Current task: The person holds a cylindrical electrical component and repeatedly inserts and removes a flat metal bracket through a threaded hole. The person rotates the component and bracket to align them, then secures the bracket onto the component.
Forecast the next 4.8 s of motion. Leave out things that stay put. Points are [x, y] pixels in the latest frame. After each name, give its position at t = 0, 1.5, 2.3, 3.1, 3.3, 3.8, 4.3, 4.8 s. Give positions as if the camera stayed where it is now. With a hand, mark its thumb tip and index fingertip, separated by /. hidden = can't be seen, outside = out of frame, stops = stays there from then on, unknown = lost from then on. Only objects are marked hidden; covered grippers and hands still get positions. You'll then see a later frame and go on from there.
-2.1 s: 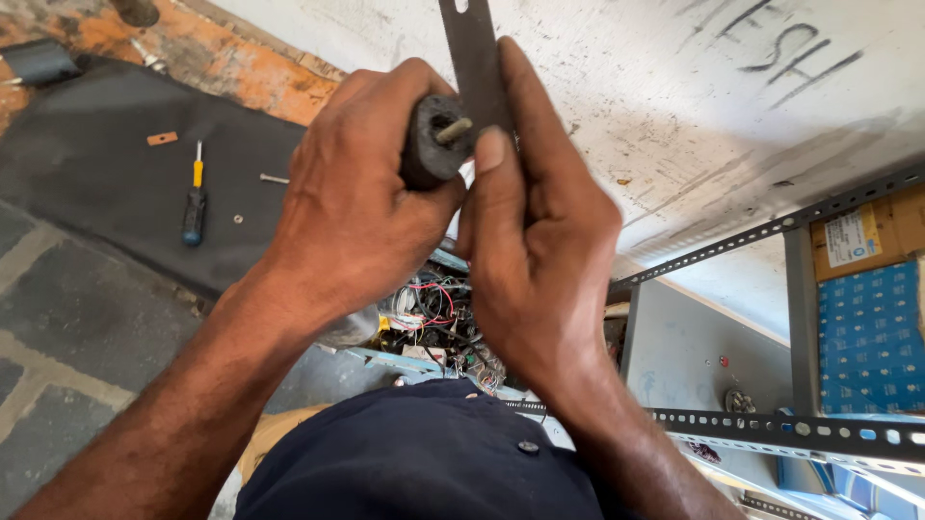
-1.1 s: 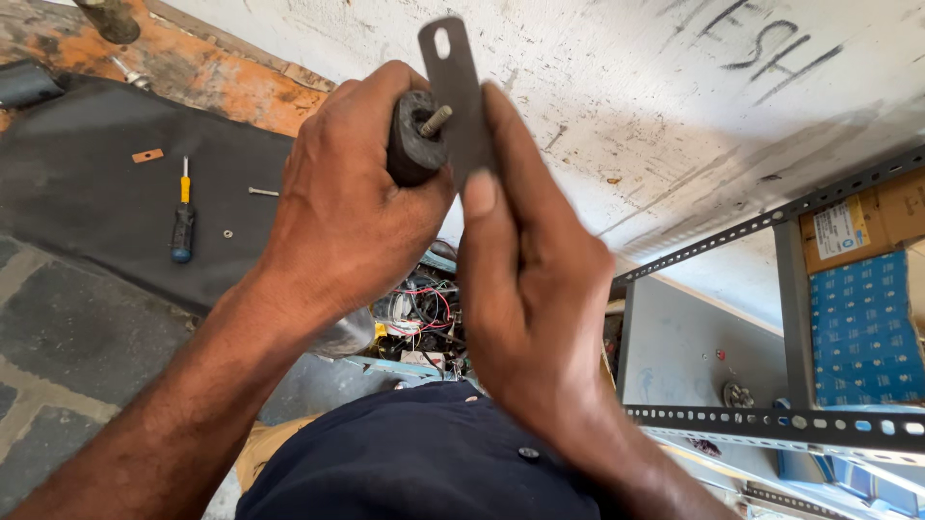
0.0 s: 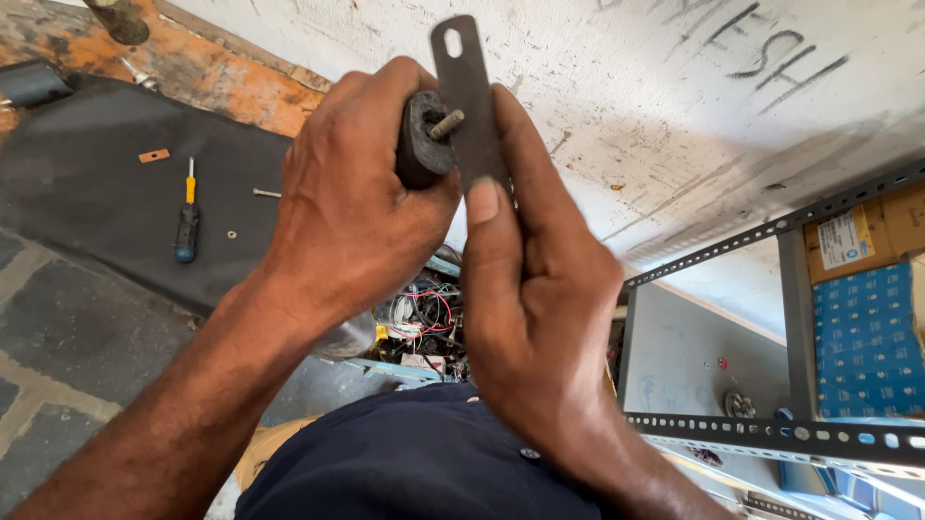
black cylindrical component with threaded stud: [421, 144] [430, 148] [417, 136] [409, 139] [414, 136] [432, 142] [431, 107] [420, 105]
flat dark metal strip with slotted hole: [477, 139] [483, 88] [473, 105] [468, 140] [469, 120] [491, 97] [559, 111] [490, 148]
left hand: [459, 157]/[430, 125] [456, 153]/[431, 127] [454, 143]/[429, 113] [455, 150]/[425, 124] [453, 145]/[423, 116] [450, 153]/[429, 126] [463, 153]/[415, 65] [475, 150]/[438, 65]
right hand: [483, 143]/[511, 44] [481, 140]/[503, 52] [489, 174]/[513, 86] [478, 165]/[512, 58] [491, 168]/[516, 78] [500, 170]/[527, 88] [558, 171]/[625, 59] [491, 193]/[532, 80]

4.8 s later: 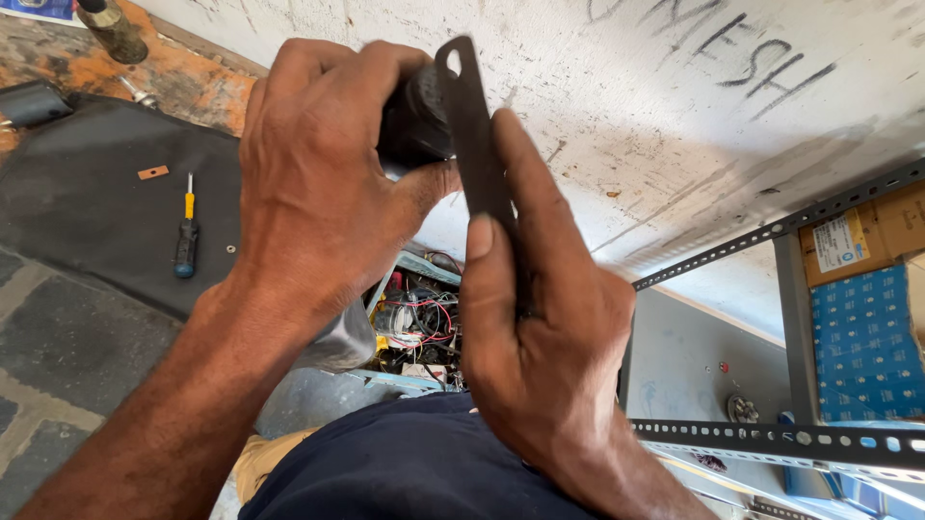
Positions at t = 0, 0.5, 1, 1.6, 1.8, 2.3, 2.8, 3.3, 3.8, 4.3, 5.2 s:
black cylindrical component with threaded stud: [413, 127] [427, 144] [434, 147] [426, 132] [419, 133] [425, 153] [413, 186] [418, 204] [410, 213] [400, 203] [388, 205]
flat dark metal strip with slotted hole: [481, 170] [486, 163] [500, 138] [506, 149] [501, 163] [501, 176] [483, 177] [484, 171] [479, 185] [477, 192] [457, 183]
left hand: [469, 169]/[430, 89] [468, 178]/[451, 88] [481, 179]/[463, 131] [473, 168]/[433, 109] [462, 170]/[428, 119] [472, 194]/[448, 130] [460, 230]/[450, 164] [468, 240]/[455, 174] [464, 247]/[454, 186] [448, 239]/[434, 175] [429, 235]/[422, 174]
right hand: [483, 214]/[521, 104] [483, 183]/[526, 71] [503, 194]/[528, 115] [506, 196]/[527, 113] [509, 209]/[530, 126] [506, 196]/[529, 117] [492, 226]/[512, 148] [504, 227]/[507, 150] [485, 218]/[499, 135] [495, 239]/[504, 162] [466, 222]/[476, 144]

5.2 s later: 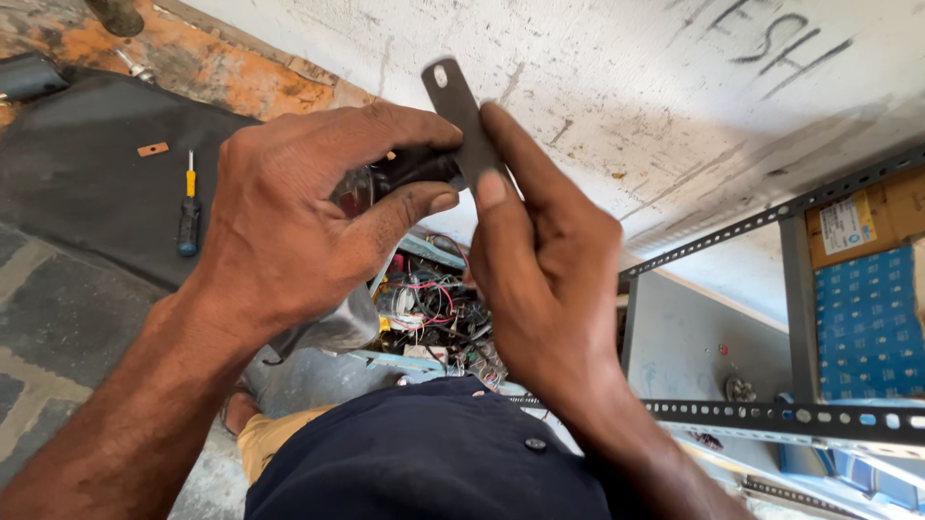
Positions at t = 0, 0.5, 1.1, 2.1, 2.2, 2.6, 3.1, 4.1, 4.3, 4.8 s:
black cylindrical component with threaded stud: [405, 170] [375, 202] [366, 228] [332, 214] [346, 226] [332, 205] [357, 213] [344, 198] [343, 201] [352, 210]
flat dark metal strip with slotted hole: [474, 149] [446, 194] [428, 203] [409, 226] [417, 209] [410, 220] [424, 201] stops
left hand: [445, 202]/[439, 139] [427, 224]/[418, 166] [409, 256]/[397, 202] [393, 230]/[372, 183] [392, 247]/[376, 198] [398, 224]/[371, 175] [399, 240]/[386, 188] [404, 208]/[382, 164] [404, 226]/[385, 181] [406, 239]/[382, 190]
right hand: [484, 187]/[493, 109] [461, 230]/[460, 164] [436, 241]/[438, 171] [426, 270]/[427, 194] [425, 254]/[425, 177] [409, 242]/[409, 157] [444, 251]/[441, 187] [436, 241]/[440, 166] [439, 247]/[441, 177] [438, 238]/[440, 166]

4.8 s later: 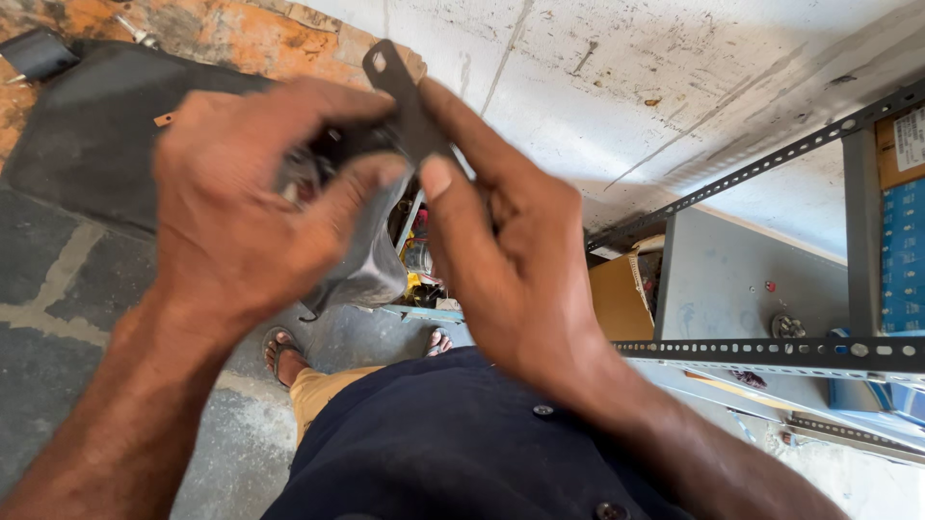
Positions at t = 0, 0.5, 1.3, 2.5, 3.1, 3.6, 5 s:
black cylindrical component with threaded stud: [341, 149] [364, 159] [367, 159] [365, 155] [367, 149] [339, 107] [372, 76]
flat dark metal strip with slotted hole: [419, 133] [432, 126] [428, 121] [429, 118] [436, 124] [470, 111] [461, 77]
left hand: [403, 176]/[372, 124] [409, 186]/[385, 130] [400, 193]/[378, 141] [413, 182]/[390, 123] [429, 166]/[402, 111] [402, 123]/[346, 42] [431, 115]/[391, 38]
right hand: [434, 171]/[434, 91] [436, 160]/[437, 73] [443, 170]/[442, 88] [441, 167]/[446, 80] [444, 156]/[444, 69] [502, 169]/[496, 105] [470, 124]/[480, 28]

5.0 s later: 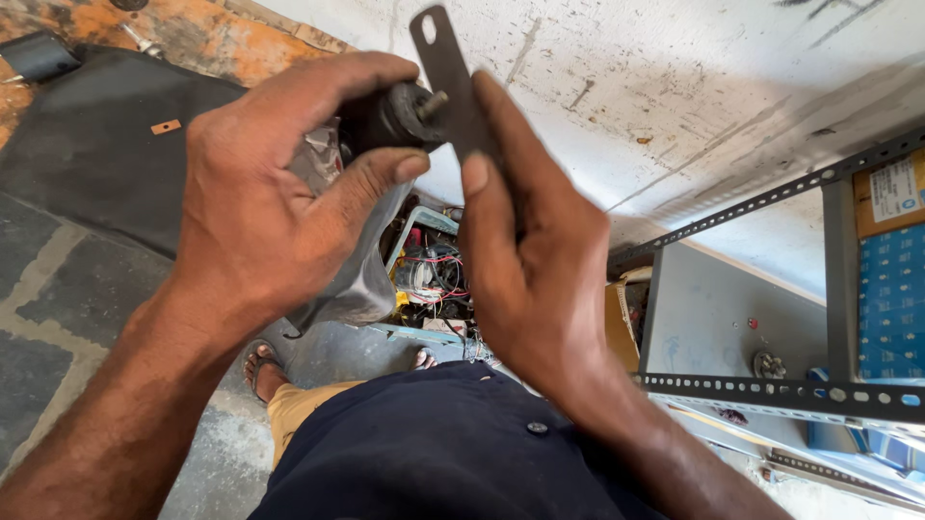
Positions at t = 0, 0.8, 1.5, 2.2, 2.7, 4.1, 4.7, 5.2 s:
black cylindrical component with threaded stud: [380, 121] [399, 128] [395, 143] [392, 157] [389, 169] [372, 168] [402, 164] [406, 195]
flat dark metal strip with slotted hole: [467, 124] [484, 101] [477, 106] [472, 107] [468, 115] [470, 153] [538, 141] [476, 185]
left hand: [436, 162]/[401, 86] [435, 176]/[413, 85] [433, 197]/[413, 108] [438, 203]/[415, 110] [428, 222]/[404, 128] [430, 211]/[400, 113] [446, 207]/[416, 109] [455, 229]/[426, 166]
right hand: [473, 171]/[487, 79] [492, 171]/[505, 82] [481, 161]/[499, 70] [462, 129]/[485, 31] [485, 174]/[500, 84] [484, 210]/[499, 111] [563, 190]/[567, 95] [495, 251]/[502, 145]

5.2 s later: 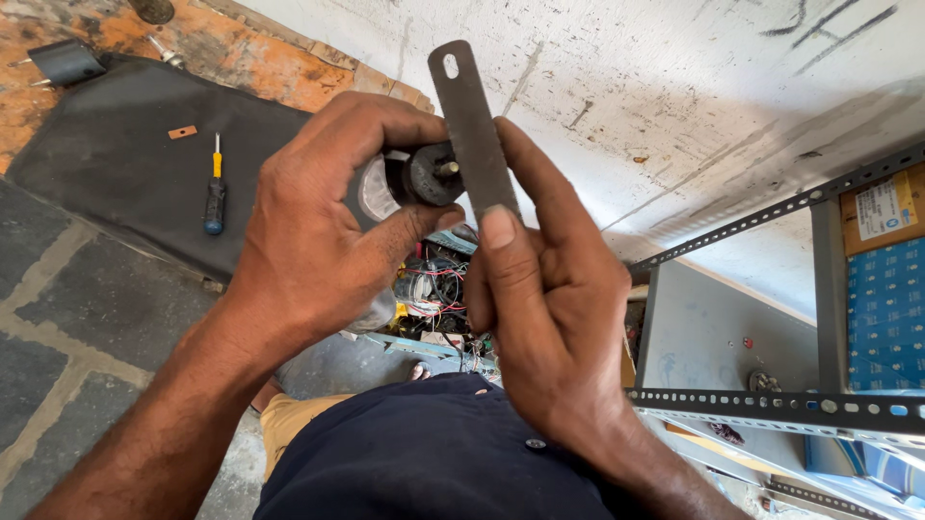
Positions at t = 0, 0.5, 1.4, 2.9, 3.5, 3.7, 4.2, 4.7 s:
black cylindrical component with threaded stud: [419, 176] [405, 155] [400, 166] [467, 135] [450, 139] [459, 130] [454, 94] [446, 93]
flat dark metal strip with slotted hole: [483, 166] [483, 146] [470, 145] [524, 99] [501, 105] [516, 95] [512, 67] [501, 62]
left hand: [462, 210]/[438, 150] [452, 192]/[407, 116] [448, 215]/[422, 130] [530, 180]/[504, 111] [510, 190]/[489, 106] [516, 187]/[488, 94] [515, 139]/[488, 50] [500, 156]/[481, 67]
right hand: [499, 222]/[507, 134] [499, 203]/[515, 113] [483, 193]/[489, 115] [537, 131]/[534, 53] [503, 124]/[489, 58] [524, 127]/[530, 60] [522, 92]/[523, 21] [513, 95]/[505, 27]

